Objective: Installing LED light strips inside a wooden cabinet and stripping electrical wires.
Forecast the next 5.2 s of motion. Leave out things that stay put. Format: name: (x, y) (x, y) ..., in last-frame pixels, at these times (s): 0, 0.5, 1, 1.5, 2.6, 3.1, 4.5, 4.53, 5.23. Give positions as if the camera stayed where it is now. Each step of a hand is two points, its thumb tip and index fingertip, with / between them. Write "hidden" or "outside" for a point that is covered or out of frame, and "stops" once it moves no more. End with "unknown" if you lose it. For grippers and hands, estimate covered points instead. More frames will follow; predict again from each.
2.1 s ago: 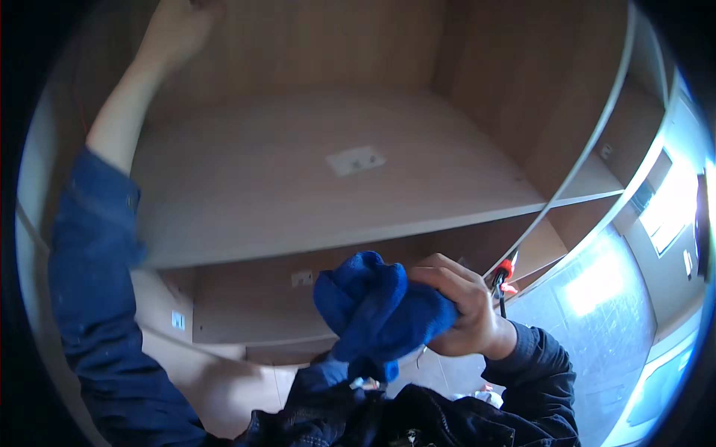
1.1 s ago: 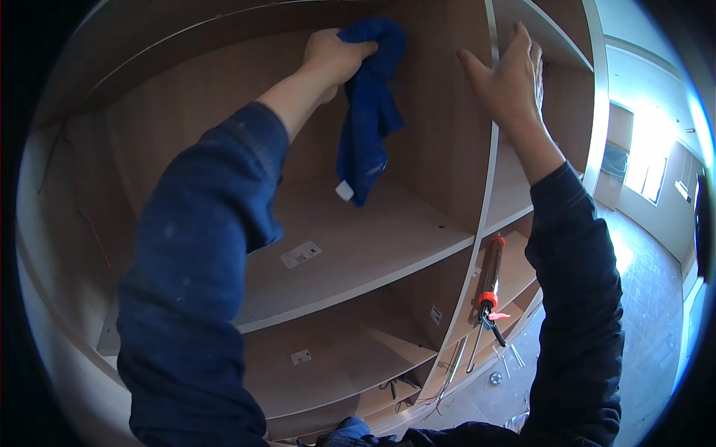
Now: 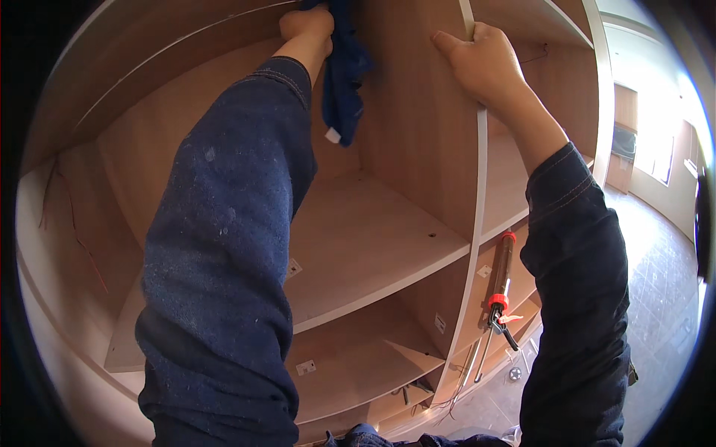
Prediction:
blue cloth: (345, 69) (319, 71) (279, 80) (238, 97) (154, 141) (119, 175) (123, 163) (129, 160) (111, 160)
left hand: (328, 7)/(314, 18) (285, 14)/(282, 26) (234, 29)/(237, 40) (194, 46)/(197, 58) (107, 104)/(114, 112) (81, 154)/(88, 159) (93, 129)/(92, 123) (98, 125)/(97, 120) (79, 138)/(75, 141)
right hand: (440, 42)/(456, 54) (443, 42)/(455, 56) (439, 45)/(453, 54) (444, 42)/(457, 53) (452, 39)/(467, 47) (459, 38)/(474, 45) (455, 40)/(468, 45) stops

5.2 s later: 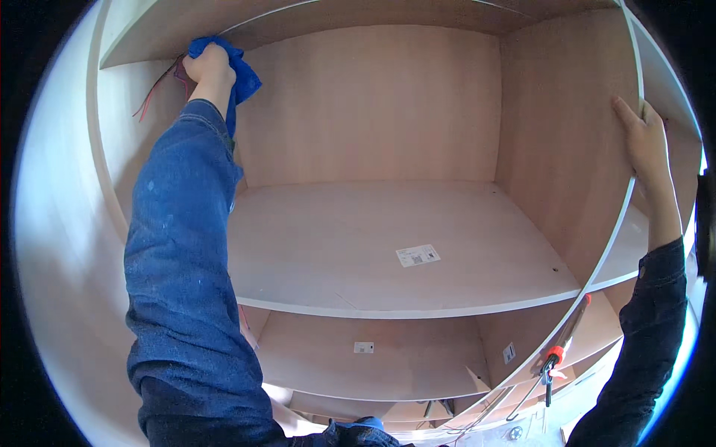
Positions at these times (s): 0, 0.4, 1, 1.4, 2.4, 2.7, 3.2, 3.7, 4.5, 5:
blue cloth: (241, 78) (335, 68) (454, 77) (514, 96) (391, 152) (410, 201) stops
left hand: (208, 46)/(201, 47) (295, 13)/(279, 15) outside (494, 18)/(476, 8) (466, 72)/(463, 64) (409, 149)/(395, 127) (233, 58)/(216, 55) (231, 42)/(217, 40) (260, 38)/(225, 33) (311, 43)/(293, 42)
right hand: (620, 100)/(624, 109) (618, 100)/(623, 107) (615, 100)/(619, 106) (613, 95)/(619, 108) (646, 100)/(641, 105) (620, 102)/(623, 108) stops

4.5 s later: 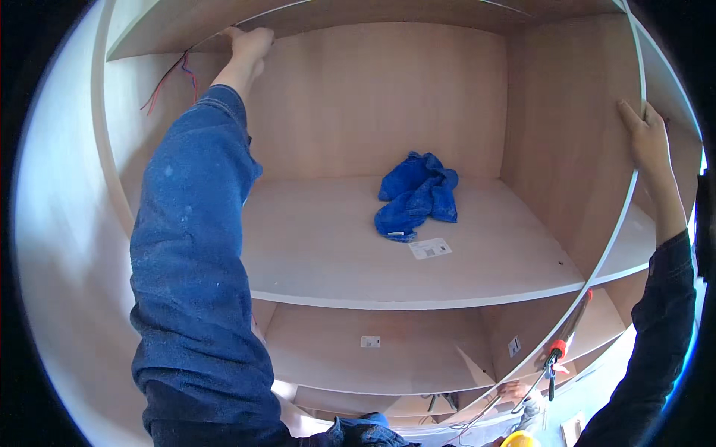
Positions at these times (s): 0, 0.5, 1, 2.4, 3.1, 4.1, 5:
left hand: (266, 35)/(229, 30) (318, 40)/(299, 39) (328, 24)/(286, 24) (228, 49)/(204, 44) (246, 41)/(226, 39) (350, 24)/(299, 7) (413, 22)/outside

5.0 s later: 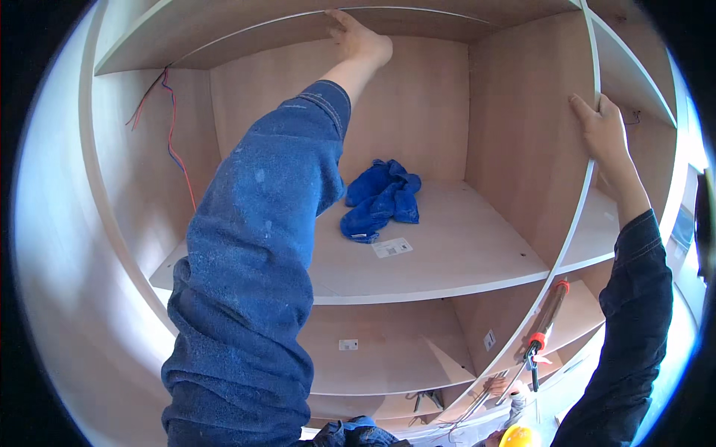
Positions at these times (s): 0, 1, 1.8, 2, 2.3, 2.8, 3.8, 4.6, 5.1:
left hand: (377, 37)/(328, 12) (443, 32)/(392, 15) (499, 43)/(465, 24) (511, 53)/(490, 35) (481, 81)/(481, 69) (383, 180)/(361, 170) (383, 288)/(365, 265) (423, 391)/(425, 364) (427, 391)/(434, 362)
right hand: (576, 97)/(580, 105) (571, 97)/(575, 107) (566, 98)/(570, 109) (565, 98)/(568, 107) (561, 96)/(571, 99) (566, 94)/(572, 102) outside outside (606, 378)/(607, 375)

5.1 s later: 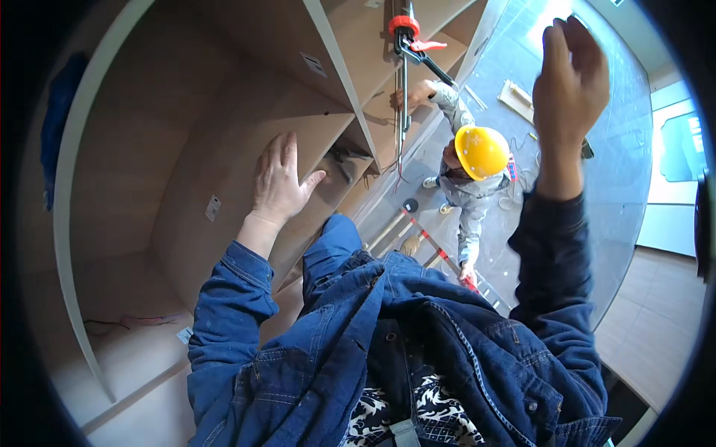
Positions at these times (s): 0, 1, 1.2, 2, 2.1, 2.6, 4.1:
left hand: (319, 170)/(295, 134) (315, 170)/(307, 134) (313, 169)/(304, 135) (317, 173)/(312, 141) (316, 172)/(311, 141) (311, 170)/(305, 141) (304, 172)/(303, 143)
right hand: (580, 53)/(575, 48) (466, 312)/(474, 309) (469, 326)/(477, 323) (484, 361)/(491, 350) (486, 364)/(495, 355) (487, 359)/(488, 364) (481, 367)/(495, 373)

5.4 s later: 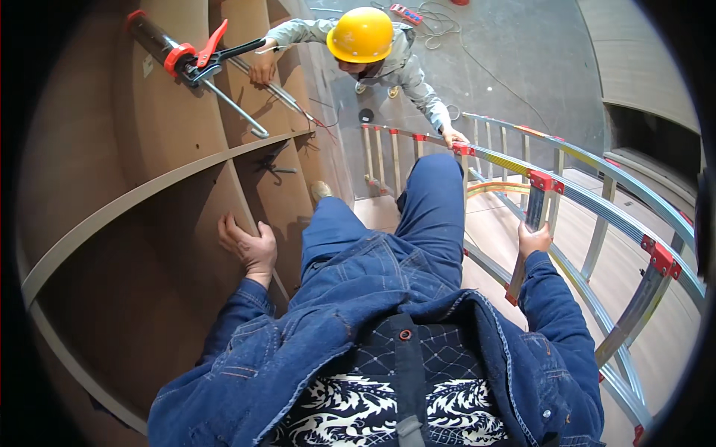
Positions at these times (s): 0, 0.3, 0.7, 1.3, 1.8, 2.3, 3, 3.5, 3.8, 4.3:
bunch of LED light strips with wires: (272, 86) (272, 86) (272, 86) (272, 86) (272, 86) (272, 86) (265, 79) (254, 74) (260, 73) (259, 69)
left hand: (259, 226)/(233, 214) (257, 226)/(231, 215) (258, 226)/(231, 216) (256, 226)/(231, 216) (260, 218)/(233, 208) (321, 161)/(312, 153) (298, 107)/(292, 113) (287, 101)/(277, 104) (285, 98)/(279, 103) (297, 98)/(295, 107)
right hand: (525, 220)/(537, 223) (523, 222)/(535, 224) (522, 225)/(535, 225) (524, 225)/(537, 224) (522, 222)/(535, 222) (522, 223)/(536, 222) (528, 234)/(542, 228) (531, 242)/(546, 233) (531, 242)/(546, 235) (527, 235)/(541, 228)

